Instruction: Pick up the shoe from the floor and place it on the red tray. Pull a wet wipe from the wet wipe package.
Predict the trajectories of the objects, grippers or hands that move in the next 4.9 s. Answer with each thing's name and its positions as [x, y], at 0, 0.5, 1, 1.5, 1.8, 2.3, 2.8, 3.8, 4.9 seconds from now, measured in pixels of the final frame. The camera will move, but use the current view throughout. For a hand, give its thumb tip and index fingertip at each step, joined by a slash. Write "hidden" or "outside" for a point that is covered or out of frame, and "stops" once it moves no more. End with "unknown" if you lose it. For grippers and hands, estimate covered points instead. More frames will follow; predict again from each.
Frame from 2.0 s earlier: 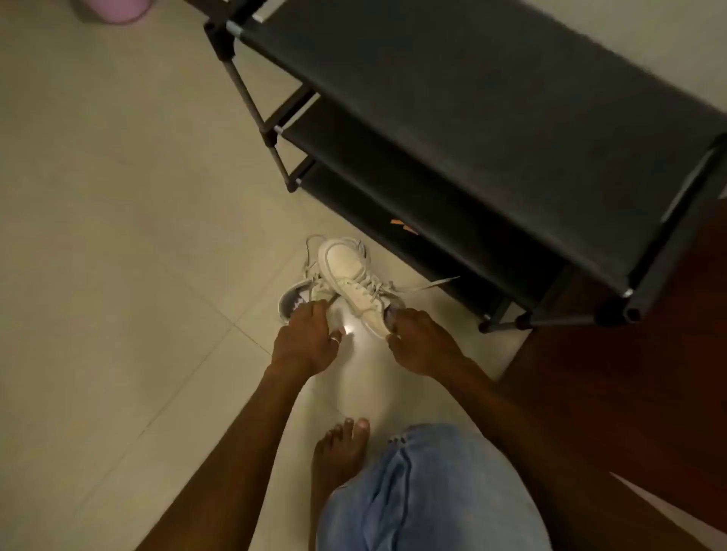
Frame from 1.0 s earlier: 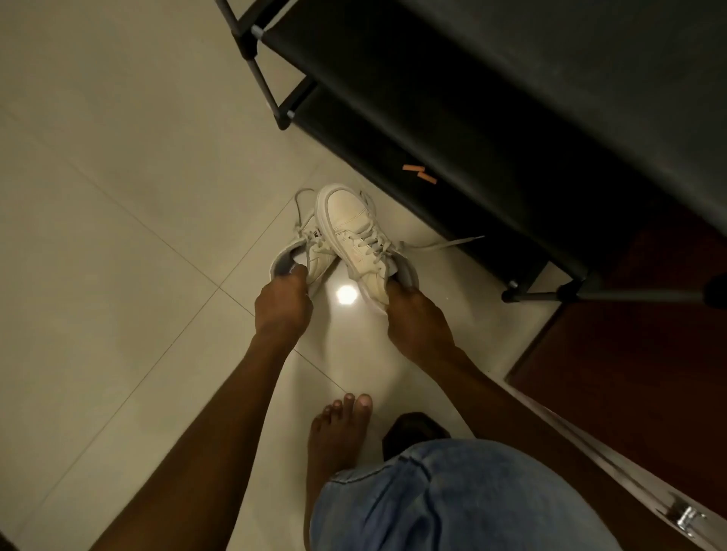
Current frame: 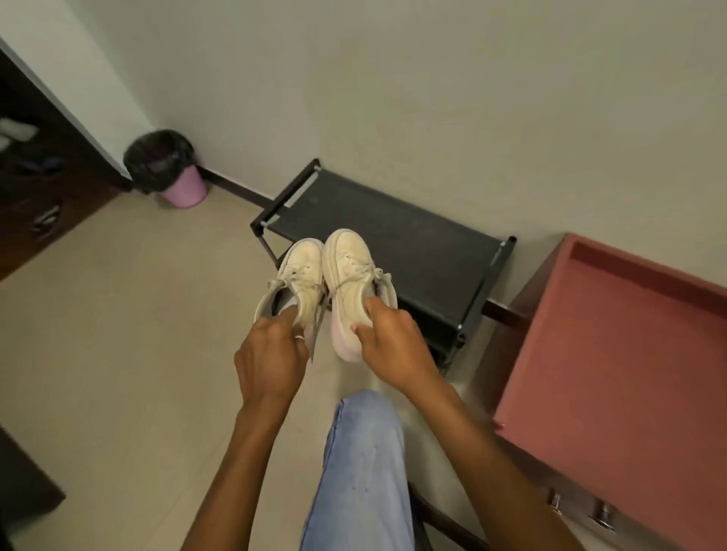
cream lace-up sneaker: [295, 291] [512, 316] [631, 403] [585, 405] [579, 402] [579, 401] [593, 325] [587, 323] [587, 323]
cream lace-up sneaker: [356, 290] [655, 367] outside [690, 462] [682, 460] [682, 462] [674, 450] [692, 484] [652, 500]
left hand: [287, 338]/[294, 319] [509, 393]/[519, 378] [648, 469]/[651, 437] [579, 470]/[594, 450] [574, 485]/[591, 454] [574, 474]/[581, 453] [579, 368]/[580, 361] [659, 548]/[644, 488] [590, 502]/[590, 482]
right hand: [357, 324]/[368, 321] [638, 434]/[638, 418] outside [664, 525]/[663, 494] [642, 529]/[654, 498] outside/[653, 543] outside/[641, 542] outside outside

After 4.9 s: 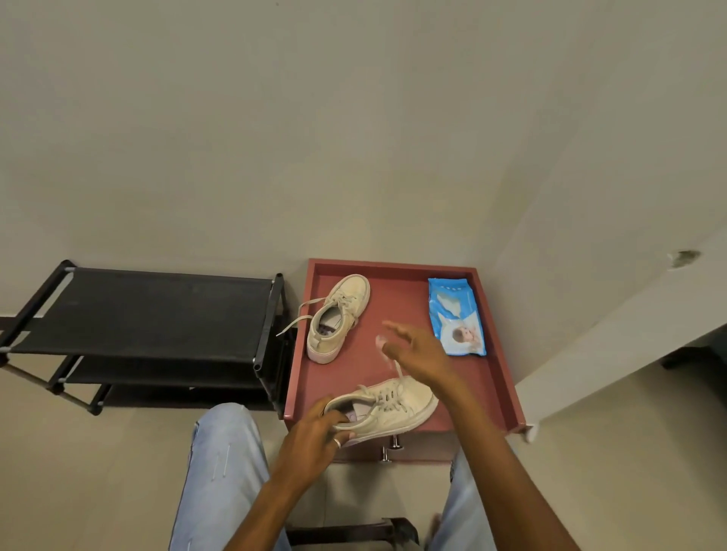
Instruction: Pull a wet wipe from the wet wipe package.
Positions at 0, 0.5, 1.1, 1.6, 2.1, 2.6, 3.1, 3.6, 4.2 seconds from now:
cream lace-up sneaker: [382, 410] [385, 376] [389, 362] stops
white wet wipe: hidden hidden hidden hidden hidden [446, 302] [454, 295] [465, 298] [456, 329]
left hand: [351, 434]/[350, 422] [360, 404]/[352, 394] [365, 398]/[361, 380] [365, 400]/[361, 384] [365, 399]/[359, 383] [365, 397]/[360, 380] [365, 396]/[360, 380] stops
right hand: [382, 340]/[381, 320] [437, 338]/[436, 343] [447, 303]/[451, 311] [450, 305]/[448, 316] [446, 324]/[450, 317] [461, 305]/[462, 306] [467, 300]/[467, 294] [483, 296]/[477, 287] [463, 307]/[457, 311]

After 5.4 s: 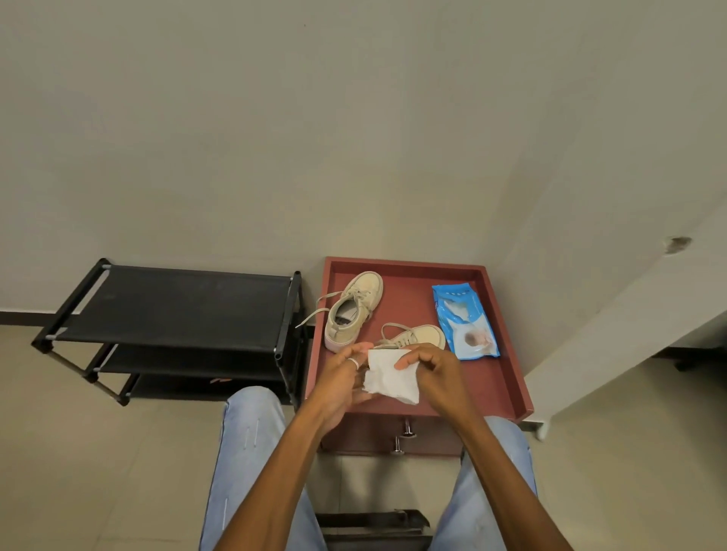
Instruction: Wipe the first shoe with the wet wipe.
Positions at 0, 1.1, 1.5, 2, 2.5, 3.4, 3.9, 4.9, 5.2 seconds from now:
cream lace-up sneaker: [406, 344] [406, 344] [396, 357] [394, 366] [388, 375] [389, 366] [389, 365] [389, 367] [385, 369]
white wet wipe: [392, 375] [382, 368] [408, 361] [405, 340] [386, 341] [373, 351] [363, 349] [366, 355] [375, 354]
left hand: [365, 356]/[378, 352] [369, 372]/[365, 355] [370, 389]/[370, 356] [373, 378]/[371, 369] [368, 356]/[366, 367] [352, 343]/[361, 352] [349, 345]/[359, 349] [351, 350]/[353, 353] [349, 350]/[349, 357]
right hand: [424, 371]/[396, 367] [382, 382]/[380, 366] [410, 365]/[406, 360] [412, 351]/[409, 360] [403, 357]/[392, 327] [383, 385]/[373, 352] [383, 386]/[364, 356] [377, 390]/[361, 362] [385, 385]/[372, 360]

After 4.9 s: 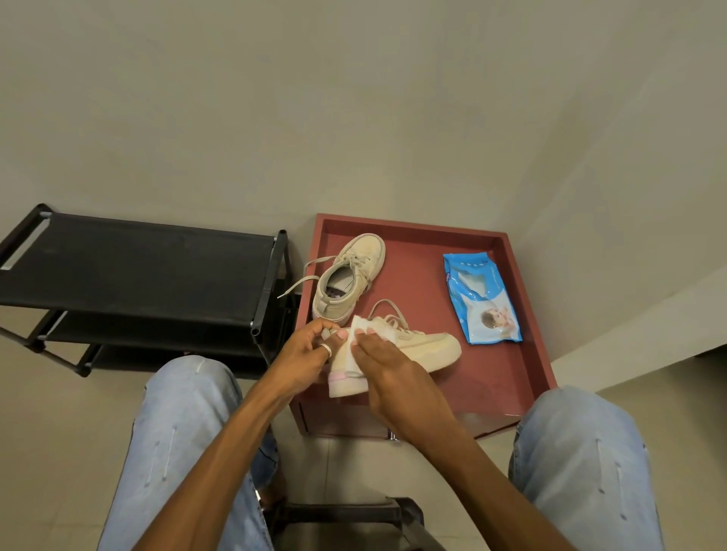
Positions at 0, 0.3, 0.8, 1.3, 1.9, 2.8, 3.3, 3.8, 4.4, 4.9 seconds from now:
cream lace-up sneaker: [393, 353] [388, 356] [386, 359] [387, 358] [386, 359] [386, 359] [390, 358] [383, 362] [381, 371] [384, 373]
white wet wipe: [363, 339] [375, 336] [398, 333] [370, 346] [410, 341] [414, 340] [371, 340] [425, 340] [438, 346] [454, 353]
left hand: [345, 331]/[348, 335] [342, 330]/[342, 340] [345, 336]/[344, 343] [342, 335]/[341, 341] [344, 334]/[342, 342] [344, 333]/[342, 342] [345, 334]/[346, 339] [343, 335]/[346, 335] [345, 343]/[348, 342] [344, 345]/[347, 343]
right hand: [376, 383]/[358, 346] [386, 377]/[371, 344] [407, 377]/[397, 350] [384, 391]/[370, 351] [416, 382]/[409, 341] [419, 388]/[414, 362] [363, 412]/[359, 362] [431, 376]/[413, 363] [440, 370]/[421, 347] [453, 378]/[438, 364]

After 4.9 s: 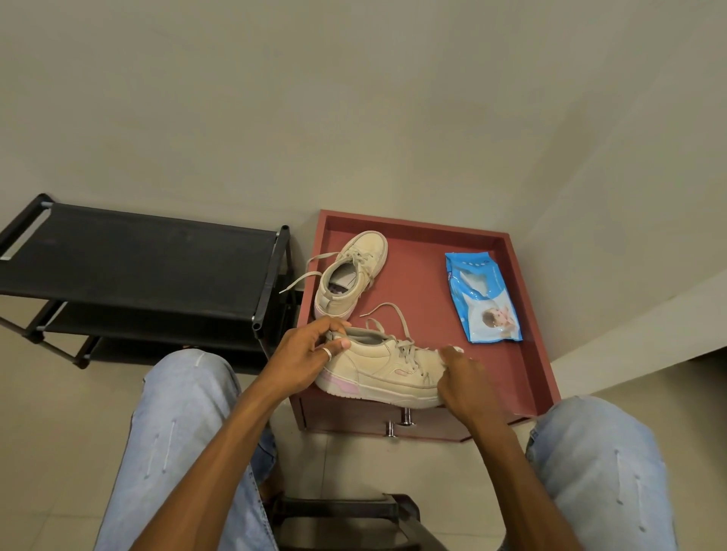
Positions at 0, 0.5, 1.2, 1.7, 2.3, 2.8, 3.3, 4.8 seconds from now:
cream lace-up sneaker: [386, 369] [387, 367] [384, 369] [386, 368] [392, 359] [391, 355] stops
white wet wipe: [456, 351] [467, 321] [445, 348] [453, 349] [394, 341] [355, 366] [343, 357] [381, 345]
right hand: [454, 375]/[439, 362] [481, 329]/[470, 311] [451, 379]/[432, 357] [457, 380]/[439, 356] [371, 397]/[367, 352] [344, 373]/[352, 359] [363, 375]/[356, 348] [385, 369]/[382, 359]

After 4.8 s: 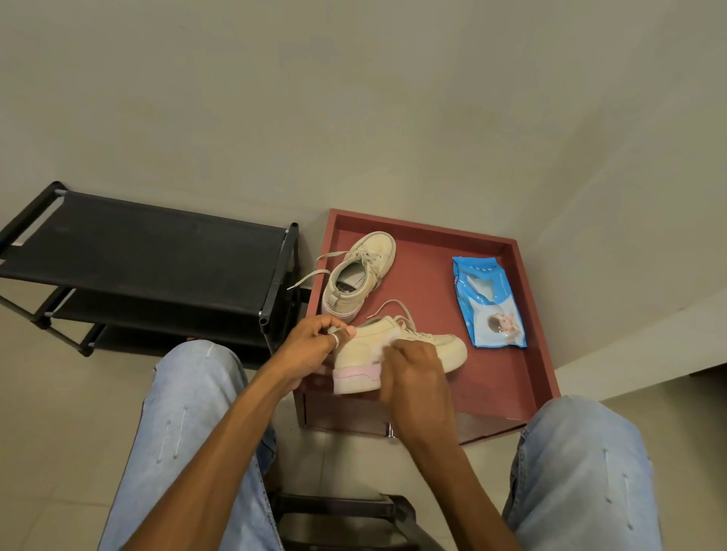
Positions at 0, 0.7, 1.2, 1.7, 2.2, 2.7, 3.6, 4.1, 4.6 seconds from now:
white wet wipe: [389, 345] [378, 342] [372, 347] [373, 352] [426, 338] [420, 343] [447, 333] [434, 337] [431, 338]
right hand: [392, 368]/[388, 359] [382, 384]/[375, 356] [375, 394]/[369, 363] [382, 400]/[373, 373] [434, 376]/[424, 366] [444, 369]/[432, 369] [462, 349]/[445, 342] [451, 351]/[438, 348] [450, 357]/[433, 342]

